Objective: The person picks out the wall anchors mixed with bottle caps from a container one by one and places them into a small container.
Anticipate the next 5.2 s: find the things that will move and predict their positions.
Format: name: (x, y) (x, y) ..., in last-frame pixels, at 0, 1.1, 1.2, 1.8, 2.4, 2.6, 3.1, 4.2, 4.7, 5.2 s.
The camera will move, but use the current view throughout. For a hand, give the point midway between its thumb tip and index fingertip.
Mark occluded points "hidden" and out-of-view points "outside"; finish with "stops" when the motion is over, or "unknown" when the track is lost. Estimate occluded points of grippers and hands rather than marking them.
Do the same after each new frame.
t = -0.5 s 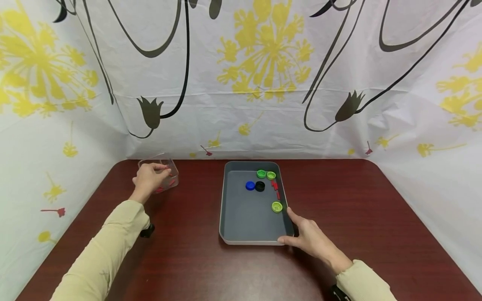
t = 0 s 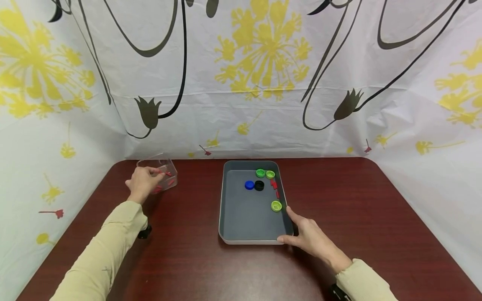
small red wall anchor: (277, 195) (277, 195) (277, 195) (277, 195) (277, 195) (277, 195) (277, 195) (277, 193) (272, 185) (274, 180)
left hand: (165, 173) (200, 162) (218, 161) (263, 171) (280, 187) (282, 190) (283, 193) (281, 195) (278, 187) (278, 183)

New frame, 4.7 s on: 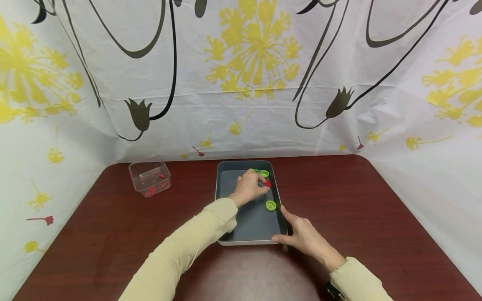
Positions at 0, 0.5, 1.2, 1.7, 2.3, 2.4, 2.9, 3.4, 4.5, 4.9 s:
small red wall anchor: (266, 185) (267, 180) (264, 177) (254, 171) (216, 165) (206, 164) (166, 162) (155, 170) hidden hidden
left hand: (272, 186) (272, 182) (270, 180) (260, 174) (224, 166) (214, 165) (173, 163) (159, 169) (202, 161) (240, 163)

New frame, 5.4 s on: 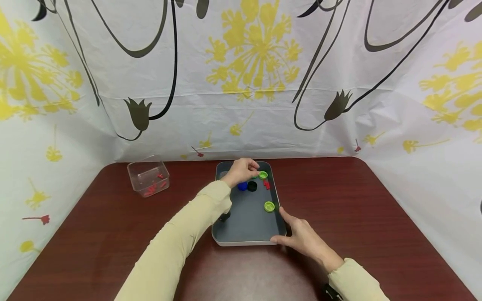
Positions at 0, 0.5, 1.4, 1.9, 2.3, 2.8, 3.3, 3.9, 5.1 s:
small red wall anchor: hidden hidden hidden hidden (264, 182) (263, 178) (261, 172) (261, 171) (260, 177)
left hand: (263, 171) (268, 180) (269, 181) (270, 182) (269, 184) (267, 179) (268, 173) (270, 172) (269, 178)

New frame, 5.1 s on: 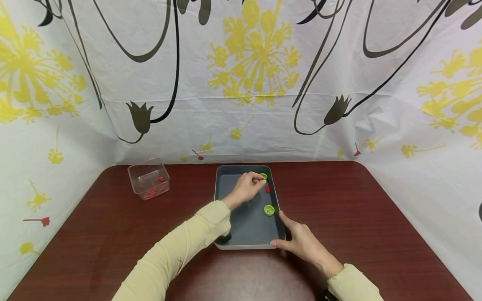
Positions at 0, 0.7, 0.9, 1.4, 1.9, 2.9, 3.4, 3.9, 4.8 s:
small red wall anchor: (260, 180) (259, 180) (259, 180) (259, 179) (258, 178) (255, 178) (245, 174) (217, 165) (159, 167)
left hand: (269, 181) (269, 181) (269, 181) (268, 180) (267, 179) (263, 179) (253, 174) (226, 165) (168, 164)

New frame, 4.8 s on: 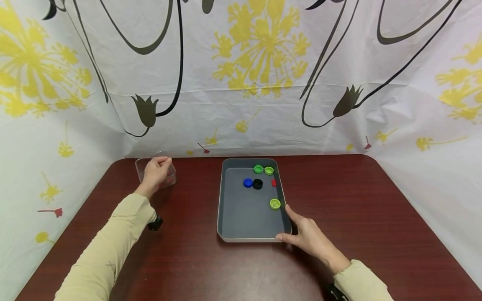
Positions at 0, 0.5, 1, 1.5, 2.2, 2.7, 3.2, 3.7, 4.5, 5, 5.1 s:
left hand: (174, 159) (164, 164) (172, 159) (238, 149) (273, 168) (277, 177) (278, 180) (278, 182) (277, 183) (277, 178) (276, 177)

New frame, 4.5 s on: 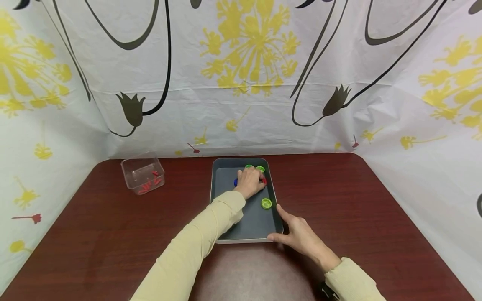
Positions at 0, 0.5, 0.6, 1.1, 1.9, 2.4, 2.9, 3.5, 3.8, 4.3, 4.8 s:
small red wall anchor: (264, 181) (262, 178) (262, 176) (257, 171) (233, 160) (193, 156) (158, 162) (152, 169) hidden hidden hidden
left hand: (269, 182) (268, 178) (267, 177) (265, 173) (241, 161) (201, 156) (166, 162) (158, 168) (164, 166) (213, 159) (247, 164)

